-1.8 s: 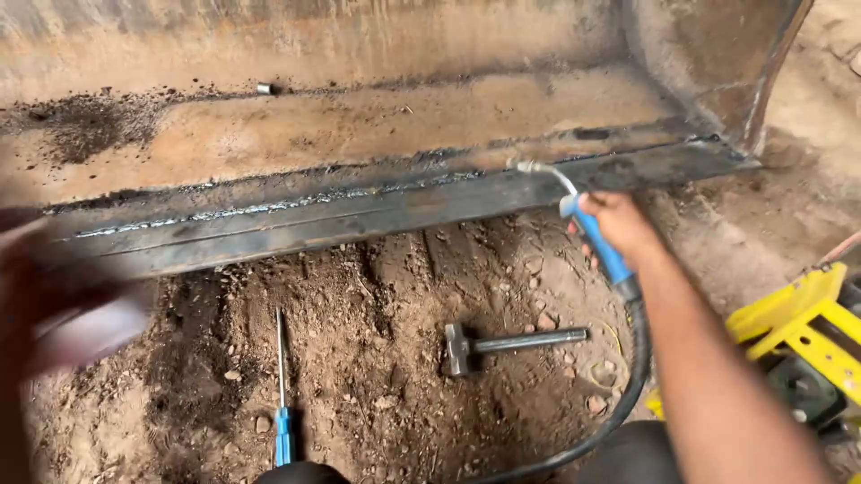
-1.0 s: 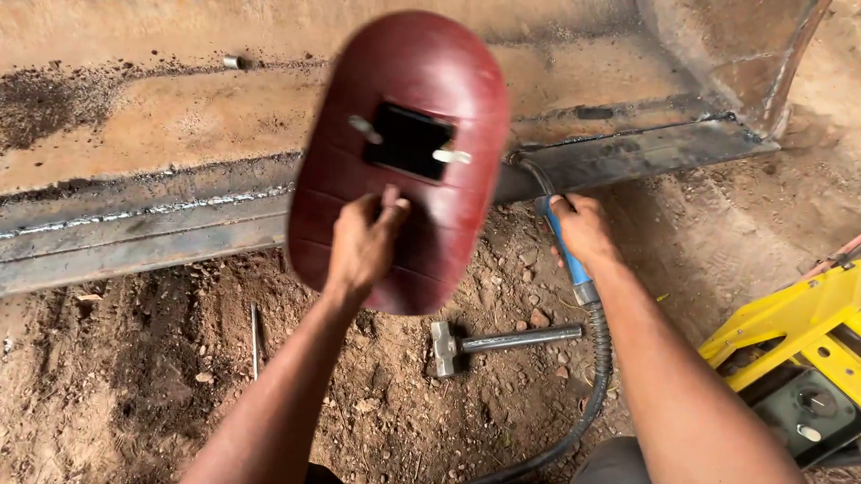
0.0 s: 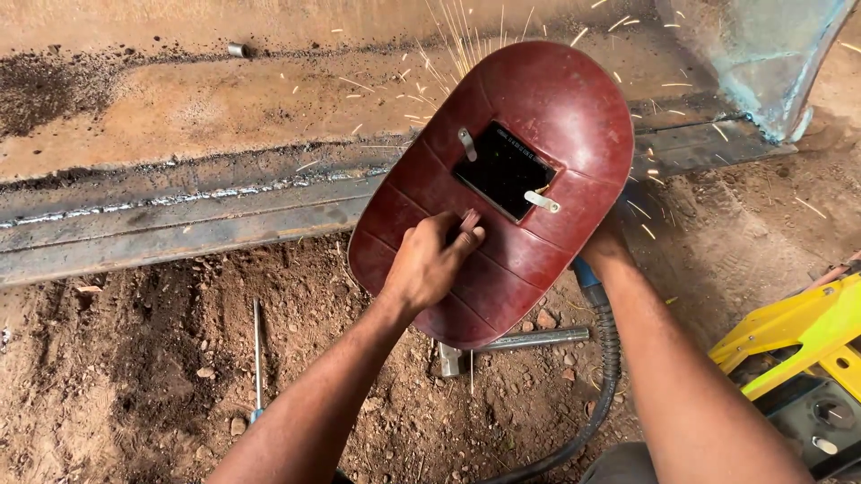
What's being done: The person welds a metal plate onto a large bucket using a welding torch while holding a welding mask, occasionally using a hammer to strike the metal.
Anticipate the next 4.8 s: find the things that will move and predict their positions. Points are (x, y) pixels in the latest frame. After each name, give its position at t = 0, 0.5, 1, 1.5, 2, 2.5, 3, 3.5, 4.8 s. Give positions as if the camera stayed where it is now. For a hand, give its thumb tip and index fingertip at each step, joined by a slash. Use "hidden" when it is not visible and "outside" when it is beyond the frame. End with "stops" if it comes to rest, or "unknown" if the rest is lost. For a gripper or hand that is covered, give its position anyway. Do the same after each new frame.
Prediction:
dark red welding mask: (492, 194) (351, 162) (292, 166) (334, 158) (468, 189) stops
blue-handled welding torch with hose: (584, 273) (588, 227) (598, 225) (599, 224) (605, 230) stops
left hand: (482, 229)/(465, 223) (368, 185)/(380, 208) (315, 185)/(323, 203) (342, 184)/(351, 199) (452, 218)/(439, 217) (462, 223)/(449, 227) stops
right hand: (563, 206)/(565, 196) (577, 180)/(563, 187) (582, 174)/(568, 192) (581, 175)/(567, 194) (586, 180)/(575, 193) (586, 182)/(576, 193) stops

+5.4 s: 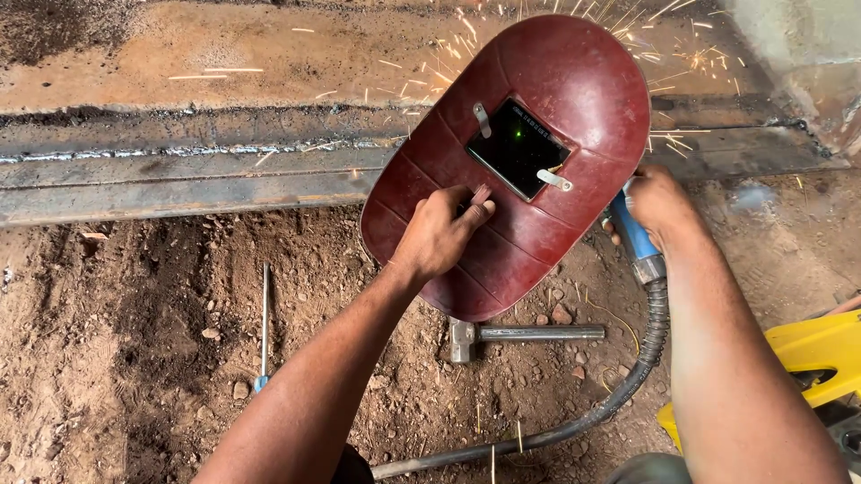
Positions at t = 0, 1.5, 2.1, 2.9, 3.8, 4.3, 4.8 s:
dark red welding mask: (507, 168) (376, 131) (505, 178) (498, 173) (497, 172) (493, 170) (427, 134)
left hand: (491, 204)/(476, 204) (384, 156)/(392, 175) (490, 207)/(474, 209) (487, 202)/(472, 212) (485, 201)/(471, 210) (483, 201)/(469, 207) (432, 165)/(424, 179)

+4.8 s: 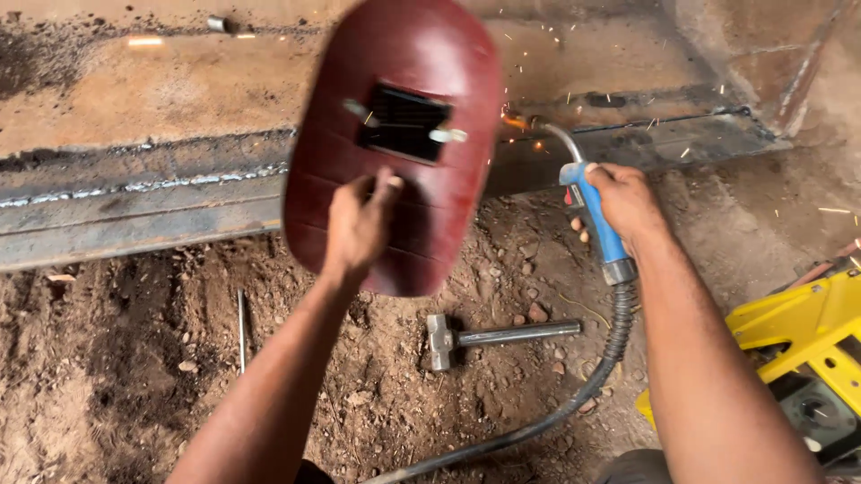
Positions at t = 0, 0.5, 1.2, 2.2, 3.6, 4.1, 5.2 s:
dark red welding mask: (393, 145) (288, 145) (429, 156) (474, 169) (472, 168) (471, 167) (318, 150)
blue-handled welding torch with hose: (600, 223) (588, 245) (591, 236) (592, 239) (586, 239) (584, 239) (579, 232)
left hand: (399, 176)/(395, 189) (309, 162)/(320, 184) (419, 179)/(413, 189) (465, 202)/(452, 203) (465, 201)/(453, 198) (465, 201)/(452, 194) (335, 163)/(346, 182)
right hand: (587, 170)/(571, 184) (587, 188)/(567, 200) (578, 182)/(563, 196) (580, 193)/(567, 194) (576, 192)/(562, 191) (565, 182)/(556, 190) (566, 178)/(550, 191)

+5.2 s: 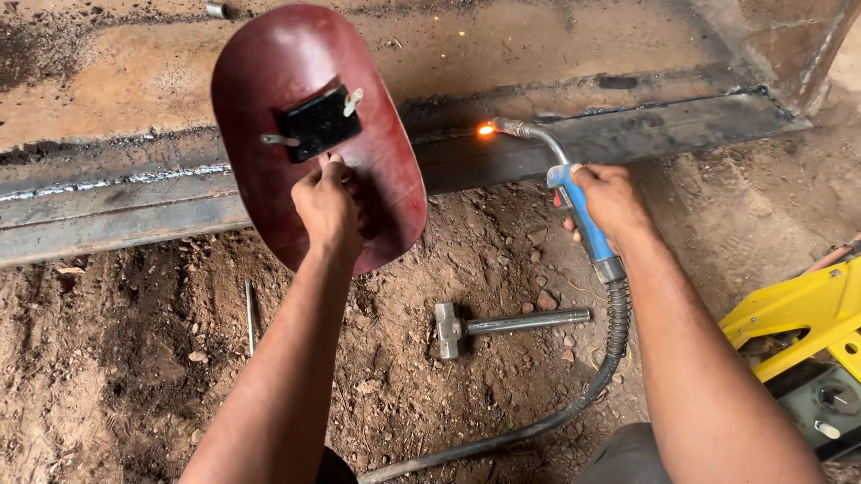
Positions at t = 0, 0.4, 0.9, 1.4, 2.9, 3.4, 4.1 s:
dark red welding mask: (319, 141) (260, 138) (306, 132) (453, 145) (311, 129) (347, 123) (530, 173)
blue-handled welding torch with hose: (587, 223) (585, 226) (584, 224) (587, 230) (621, 228) (613, 226) (622, 248)
left hand: (337, 154)/(348, 174) (288, 152)/(304, 172) (325, 144)/(340, 168) (441, 173)/(430, 176) (328, 146)/(338, 168) (360, 145)/(370, 166) (507, 205)/(491, 197)
right hand: (573, 168)/(556, 181) (570, 170)/(555, 184) (570, 169)/(555, 182) (570, 171)/(557, 186) (618, 174)/(599, 179) (611, 173)/(593, 182) (615, 178)/(600, 187)

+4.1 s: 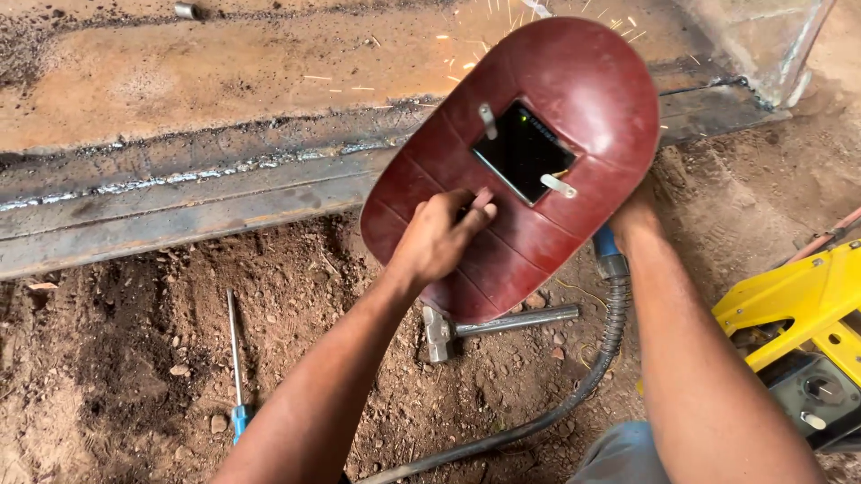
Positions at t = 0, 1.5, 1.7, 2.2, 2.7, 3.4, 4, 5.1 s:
dark red welding mask: (511, 171) (337, 117) (348, 96) (321, 91) (344, 115) (474, 147) (501, 157) (497, 153)
blue-handled welding torch with hose: (604, 242) (638, 159) (621, 177) (656, 188) (600, 224) (592, 226) (592, 240) (591, 235)
left hand: (490, 204)/(473, 196) (353, 145)/(364, 168) (360, 123)/(369, 145) (342, 126)/(354, 152) (355, 137)/(366, 159) (459, 175)/(448, 185) (487, 190)/(467, 185) (484, 185)/(467, 184)
right hand: (595, 172)/(580, 182) (657, 124)/(632, 134) (664, 134)/(638, 141) (711, 129)/(649, 138) (602, 170)/(576, 204) (591, 175)/(568, 202) (583, 190)/(566, 208) (585, 185)/(566, 205)

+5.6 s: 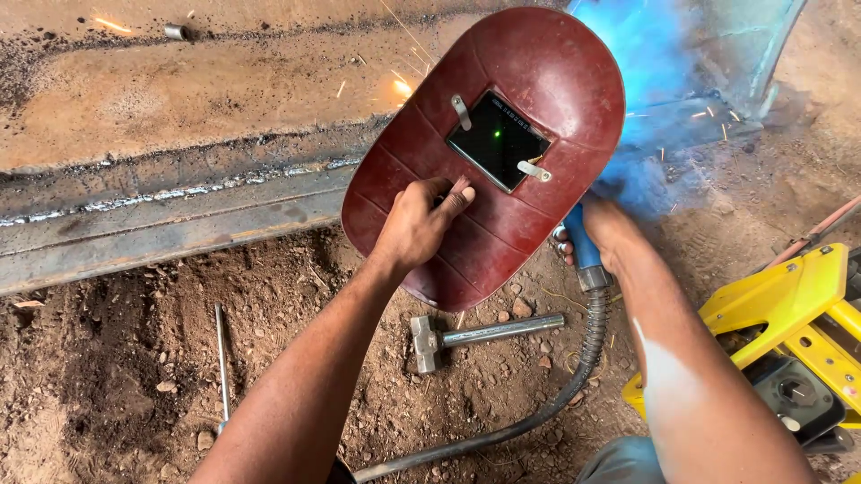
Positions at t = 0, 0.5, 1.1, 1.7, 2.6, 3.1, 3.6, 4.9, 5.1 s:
dark red welding mask: (484, 160) (484, 158) (372, 126) (451, 155) (486, 163) (483, 162) (387, 129) (474, 165) (476, 164)
left hand: (473, 189)/(458, 191) (473, 188)/(457, 192) (387, 146)/(393, 161) (442, 172)/(432, 188) (477, 188)/(460, 196) (476, 188)/(460, 196) (401, 148)/(405, 171) (469, 189)/(452, 199) (468, 189)/(453, 199)

